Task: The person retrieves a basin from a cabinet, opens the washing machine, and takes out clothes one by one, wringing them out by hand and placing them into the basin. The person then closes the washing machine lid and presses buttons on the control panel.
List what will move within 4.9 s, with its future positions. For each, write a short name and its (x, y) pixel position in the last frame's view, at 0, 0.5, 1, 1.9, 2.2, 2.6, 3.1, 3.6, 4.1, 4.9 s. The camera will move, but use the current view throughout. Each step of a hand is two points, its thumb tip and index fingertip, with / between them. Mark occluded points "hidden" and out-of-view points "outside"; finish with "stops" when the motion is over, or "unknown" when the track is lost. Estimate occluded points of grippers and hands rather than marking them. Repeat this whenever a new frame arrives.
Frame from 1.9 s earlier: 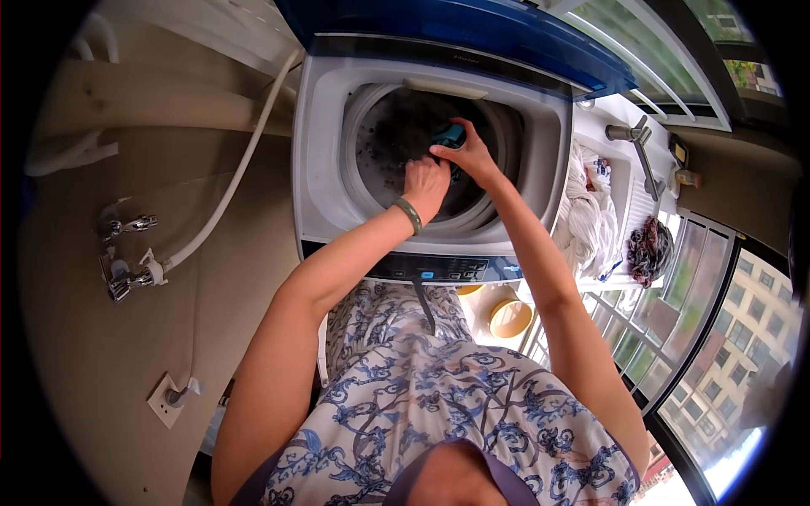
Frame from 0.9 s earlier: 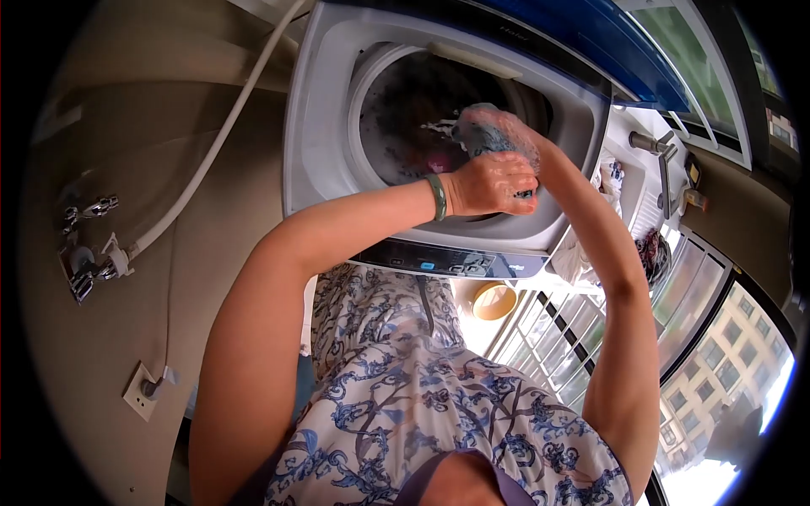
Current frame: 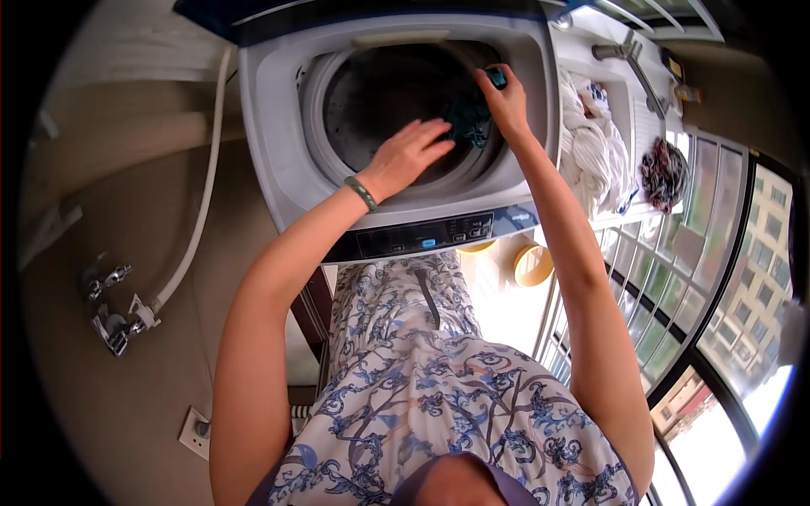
dark teal garment: (473, 111) (534, 231) (480, 237) stops
black and white patterned garment: hidden hidden hidden hidden (419, 101) (452, 98) (508, 128) (430, 91) (407, 99) (413, 105)
left hand: (430, 151)/(448, 140) (387, 132)/(395, 120) (389, 114)/(396, 103) (364, 143)/(369, 129) (349, 142)/(357, 133) (405, 136)/(401, 107) (391, 93)/(416, 105) (421, 126)/(387, 91) (377, 88)/(408, 87) (394, 110)/(392, 100)
right hand: (478, 72)/(486, 71) (585, 250)/(593, 219) (519, 265)/(528, 243) (404, 109)/(409, 109) (409, 94)/(414, 95) (473, 55)/(473, 54) (575, 65)/(524, 32) (485, 57)/(473, 57) (437, 73)/(437, 70) (454, 109)/(461, 101)

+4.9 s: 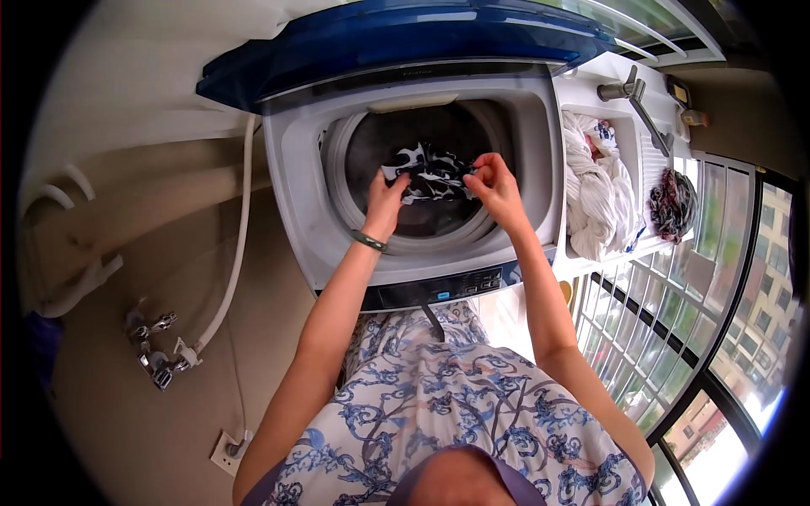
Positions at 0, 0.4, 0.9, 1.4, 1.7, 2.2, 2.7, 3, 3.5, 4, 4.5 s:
black and white patterned garment: (429, 173) (422, 174) (423, 171) (422, 181) (417, 164) (414, 197) (420, 180) (427, 164) (440, 201) (425, 159) (439, 228)
left hand: (412, 177)/(410, 167) (379, 175)/(376, 157) (380, 157)/(378, 145) (376, 176)/(377, 160) (391, 134)/(390, 128) (402, 184)/(399, 180) (388, 173)/(385, 173) (345, 152)/(365, 139) (280, 165)/(325, 120) (358, 156)/(370, 136) (255, 130)/outside
right hand: (465, 178)/(472, 169) (490, 166)/(491, 161) (474, 181)/(489, 173) (465, 180)/(468, 171) (433, 121)/(438, 115) (417, 169)/(420, 162) (442, 153)/(441, 153) (498, 142)/(483, 129) (628, 136)/(595, 99) (491, 146)/(479, 134) (632, 77)/(600, 51)

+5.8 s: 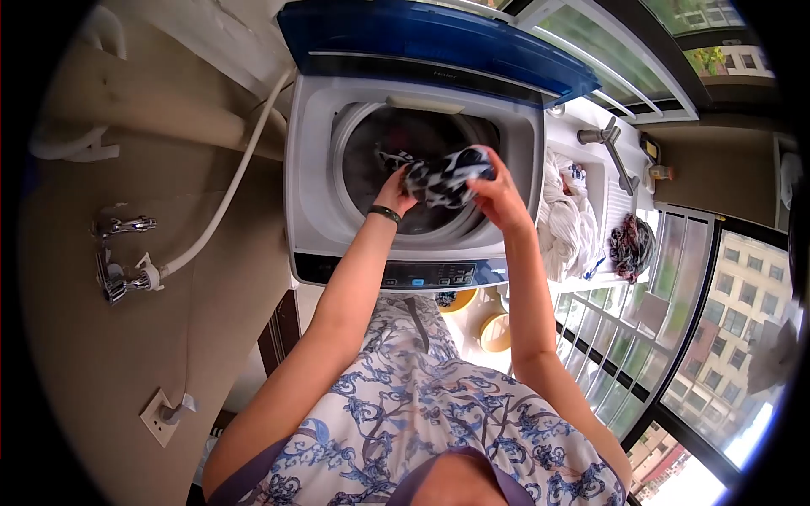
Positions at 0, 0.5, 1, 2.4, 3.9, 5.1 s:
black and white patterned garment: (445, 176) (436, 177) (429, 181) (442, 169) (539, 299) hidden
left hand: (406, 159)/(424, 159) (418, 168)/(427, 170) (432, 207)/(412, 202) (473, 200)/(476, 196) (418, 171)/(420, 171) (369, 181)/(377, 170)
right hand: (473, 174)/(468, 153) (458, 137)/(431, 137) (413, 154)/(419, 141) (423, 154)/(430, 172) (548, 294)/(555, 280) (389, 180)/(391, 181)

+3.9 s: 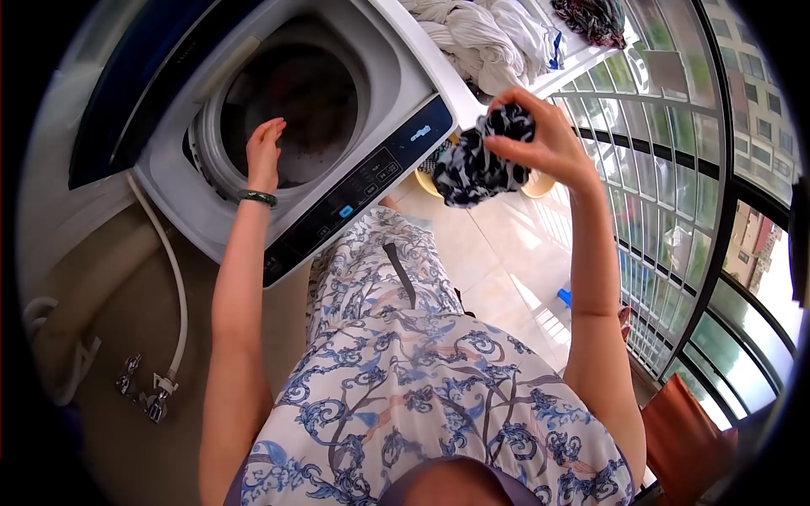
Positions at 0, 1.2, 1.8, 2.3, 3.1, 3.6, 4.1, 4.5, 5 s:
cream garment with yellow and red print: hidden hidden (260, 129) (231, 103) (268, 112) (273, 127) (321, 143) (319, 128) (318, 118)
left hand: (273, 123)/(282, 118) (219, 189)/(220, 173) (227, 184)/(227, 169) (238, 126)/(267, 104) (223, 127)/(244, 120) (253, 124)/(273, 120) (315, 144)/(308, 135) (313, 145)/(310, 143) (291, 115)/(287, 114)
right hand: (488, 143)/(496, 112) (316, 128)/(321, 125) (243, 104)/(255, 116) (189, 71)/(202, 80) (259, 37)/(265, 55) (299, 114)/(278, 79) (297, 135)/(301, 131) (336, 105)/(324, 97) (306, 105)/(306, 99)

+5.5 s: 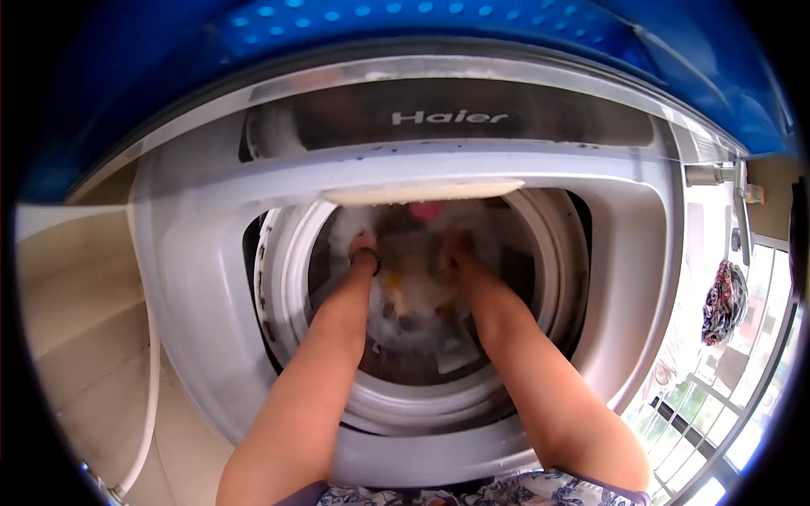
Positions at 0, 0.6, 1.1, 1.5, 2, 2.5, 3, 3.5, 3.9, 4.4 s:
cream garment with yellow and red print: (413, 281) outside hidden hidden hidden outside (458, 439) (449, 401) (452, 376) (489, 429)
left hand: (381, 251)/(378, 247) (219, 461)/(264, 415) unknown
right hand: (437, 251)/(441, 243) (712, 426)/(664, 430) unknown

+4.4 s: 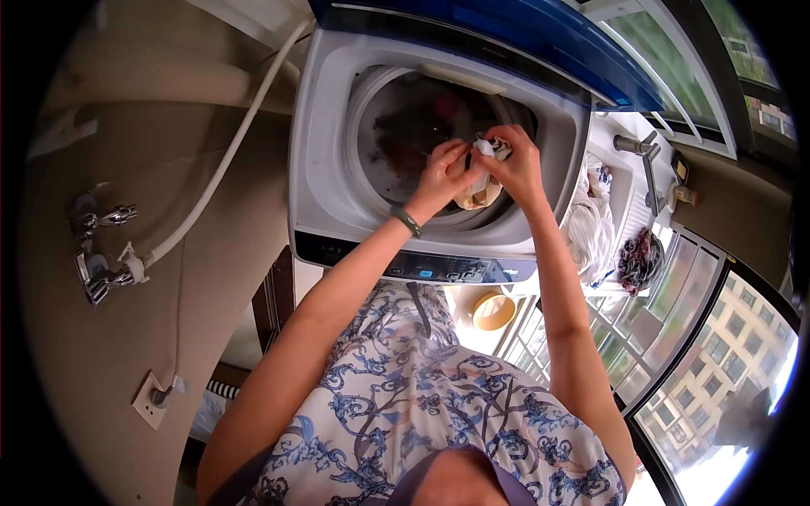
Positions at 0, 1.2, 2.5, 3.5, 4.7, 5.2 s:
cream garment with yellow and red print: (482, 175) (475, 180) (528, 325) hidden hidden hidden
orange garment: hidden hidden hidden (412, 173) (459, 161) (442, 166)
left hand: (465, 169)/(451, 139) (511, 223)/(508, 216) (433, 157)/(434, 154) (389, 166)/(396, 158) (406, 150)/(413, 147) (392, 149)/(397, 138)
right hand: (479, 155)/(488, 139) (449, 164)/(453, 171) (534, 316)/(538, 312) (411, 162)/(413, 162) (513, 177)/(506, 162) (494, 201)/(488, 195)

